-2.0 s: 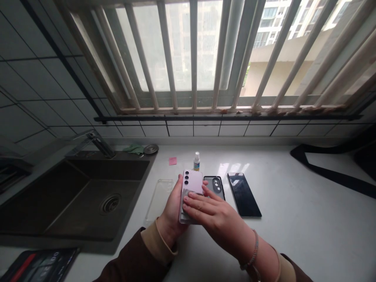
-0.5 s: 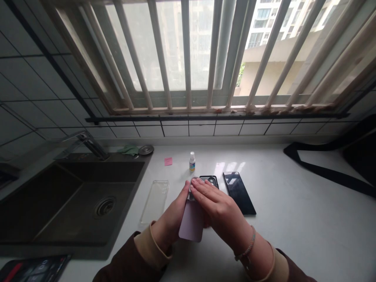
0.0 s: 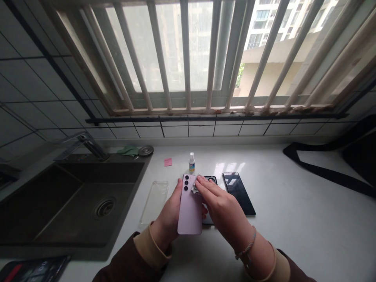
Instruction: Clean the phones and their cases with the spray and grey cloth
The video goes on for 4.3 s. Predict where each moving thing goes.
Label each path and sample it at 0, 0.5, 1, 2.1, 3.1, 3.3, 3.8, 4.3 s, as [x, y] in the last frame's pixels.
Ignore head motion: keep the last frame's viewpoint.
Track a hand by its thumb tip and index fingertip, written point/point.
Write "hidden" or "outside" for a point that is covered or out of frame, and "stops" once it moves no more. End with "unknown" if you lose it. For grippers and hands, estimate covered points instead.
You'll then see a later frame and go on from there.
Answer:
lilac smartphone: [191, 204] [188, 199] [186, 199] [184, 197] [189, 204] [185, 198] [178, 198] [176, 192]
grey cloth: [196, 189] [183, 208] [184, 207] [178, 216] [195, 188] [190, 196] [176, 212] [181, 207]
left hand: [184, 179]/[206, 187] [181, 178]/[203, 184] [181, 179]/[201, 184] [176, 178]/[198, 183] [182, 179]/[203, 183] [178, 177]/[197, 177] [167, 179]/[185, 181] [165, 178]/[185, 177]
right hand: [209, 195]/[194, 183] [194, 212]/[179, 207] [195, 210]/[178, 209] [191, 219]/[174, 219] [207, 197]/[191, 185] [203, 201]/[186, 192] [189, 221]/[172, 214] [194, 216]/[177, 210]

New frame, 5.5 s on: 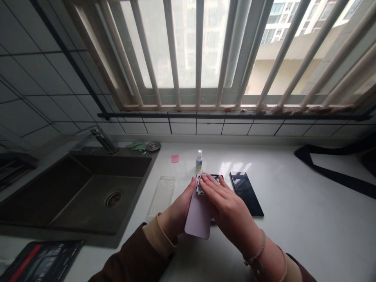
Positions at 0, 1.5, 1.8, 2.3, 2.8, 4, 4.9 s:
lilac smartphone: [200, 208] [201, 212] [199, 203] [182, 187] [186, 193] [171, 182] [189, 193]
grey cloth: [201, 186] [202, 187] [204, 183] [191, 198] [179, 212] [191, 208] [197, 206]
left hand: [197, 177]/[215, 179] [200, 181]/[215, 185] [194, 175]/[213, 177] [170, 173]/[191, 172] [175, 175]/[192, 179] [150, 174]/[171, 168] [197, 180]/[189, 178]
right hand: [215, 197]/[197, 182] [213, 195]/[199, 181] [215, 193]/[200, 179] [202, 208]/[187, 200] [194, 224]/[178, 217] [196, 202]/[186, 203] [203, 196]/[198, 203]

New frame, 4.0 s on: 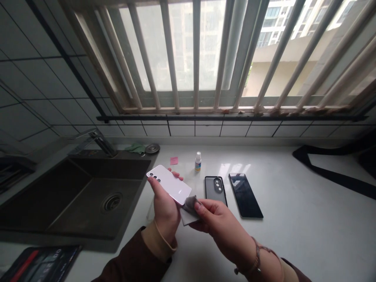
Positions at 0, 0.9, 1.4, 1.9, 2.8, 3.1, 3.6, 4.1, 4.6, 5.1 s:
lilac smartphone: [170, 185] [187, 195] [191, 194] [190, 197] [193, 205] stops
grey cloth: [190, 211] [196, 208] [197, 206] [199, 207] [202, 210] [201, 212] [201, 214] [201, 215] [208, 215] [211, 228]
left hand: [149, 177]/[170, 171] [196, 182]/[188, 180] [195, 184]/[190, 178] [195, 185]/[186, 178] [182, 210]/[182, 204] [172, 218]/[183, 217] [169, 226]/[182, 221] [173, 225]/[185, 223] [172, 226]/[184, 223] [180, 234]/[188, 235]
right hand: [195, 204]/[185, 206] [202, 198]/[197, 205] [201, 197]/[197, 204] [199, 197]/[193, 199] [200, 199]/[196, 200] [200, 201]/[196, 204] [200, 205]/[196, 206] [201, 208]/[197, 208] [208, 208]/[209, 216] [214, 231]/[215, 236]

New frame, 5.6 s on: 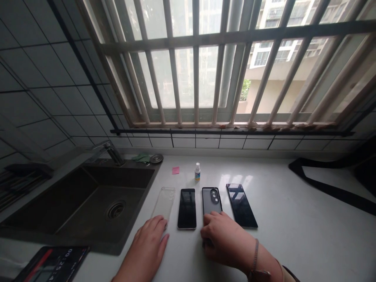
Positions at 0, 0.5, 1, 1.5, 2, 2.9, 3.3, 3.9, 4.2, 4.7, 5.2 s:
grey cloth: [206, 241] [204, 237] [197, 241] [214, 205] [214, 200] [206, 190] [207, 191] [202, 199] [196, 204] [190, 215] [219, 192]
black-rimmed translucent phone case: [212, 206] [214, 206] [190, 209] [193, 215] [198, 198] [207, 214] [206, 212] [207, 209] [200, 204] [193, 198] [196, 203]
left hand: [167, 235]/[169, 223] [170, 234]/[170, 221] [186, 212]/[201, 210] [188, 200]/[201, 200] [195, 186]/[206, 186] [203, 202]/[211, 200] [202, 201]/[211, 195] [198, 193]/[211, 192] [191, 190]/[202, 194] [185, 186]/[201, 193] [189, 186]/[207, 192]
right hand: [209, 244]/[210, 246] [208, 237]/[206, 236] [203, 247]/[199, 247] [213, 193]/[209, 200] [212, 191]/[209, 195] [213, 198]/[204, 189] [215, 198]/[205, 194] [209, 201]/[201, 201] [202, 209]/[194, 210] [196, 221]/[189, 220] [224, 184]/[221, 185]

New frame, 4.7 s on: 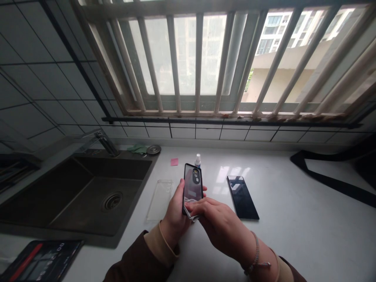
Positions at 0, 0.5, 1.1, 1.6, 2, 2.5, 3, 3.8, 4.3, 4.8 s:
grey cloth: [191, 210] [222, 185] [195, 199] [193, 215] [203, 220] [211, 189] [193, 207] [199, 218] [217, 188] [192, 207]
black-rimmed translucent phone case: [193, 191] [197, 196] [199, 202] [199, 204] [200, 205] [202, 209] [202, 208] [197, 201] [199, 204] [201, 206]
left hand: [185, 179]/[202, 186] [190, 179]/[209, 185] [195, 182]/[207, 191] unknown
right hand: [198, 217]/[190, 216] [228, 176]/[223, 178] [205, 206]/[192, 200] [202, 223]/[190, 222] [207, 214]/[203, 218] [216, 190]/[212, 188] [201, 211]/[192, 210] [204, 217]/[199, 223] [223, 183]/[220, 184] [201, 211]/[192, 211]

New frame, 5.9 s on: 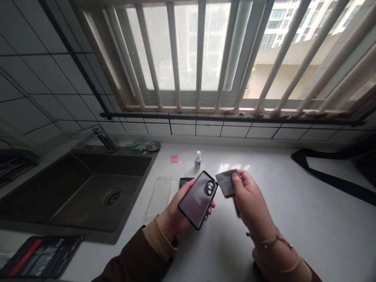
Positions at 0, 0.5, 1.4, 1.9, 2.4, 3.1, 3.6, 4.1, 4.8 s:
grey cloth: [227, 183] [210, 185] [202, 211] [211, 182] [199, 204] [222, 179] [203, 189] [197, 210] [206, 184]
black-rimmed translucent phone case: [198, 200] [202, 205] [194, 193] [199, 201] [194, 194] [201, 202] [197, 196] [193, 190] [200, 197]
left hand: [195, 179]/[214, 193] [199, 183]/[217, 199] [192, 176]/[202, 183] [197, 180]/[214, 191] [193, 177]/[202, 182] [198, 180]/[216, 193] [194, 179]/[208, 183] [189, 175]/[200, 182] [197, 180]/[205, 181]
right hand: [231, 172]/[228, 176] [217, 190]/[209, 185] [209, 216]/[202, 212] [217, 185]/[210, 179] [207, 207]/[197, 204] [224, 180]/[219, 177] [211, 197]/[201, 194] [207, 216]/[195, 215] [213, 190]/[206, 190]

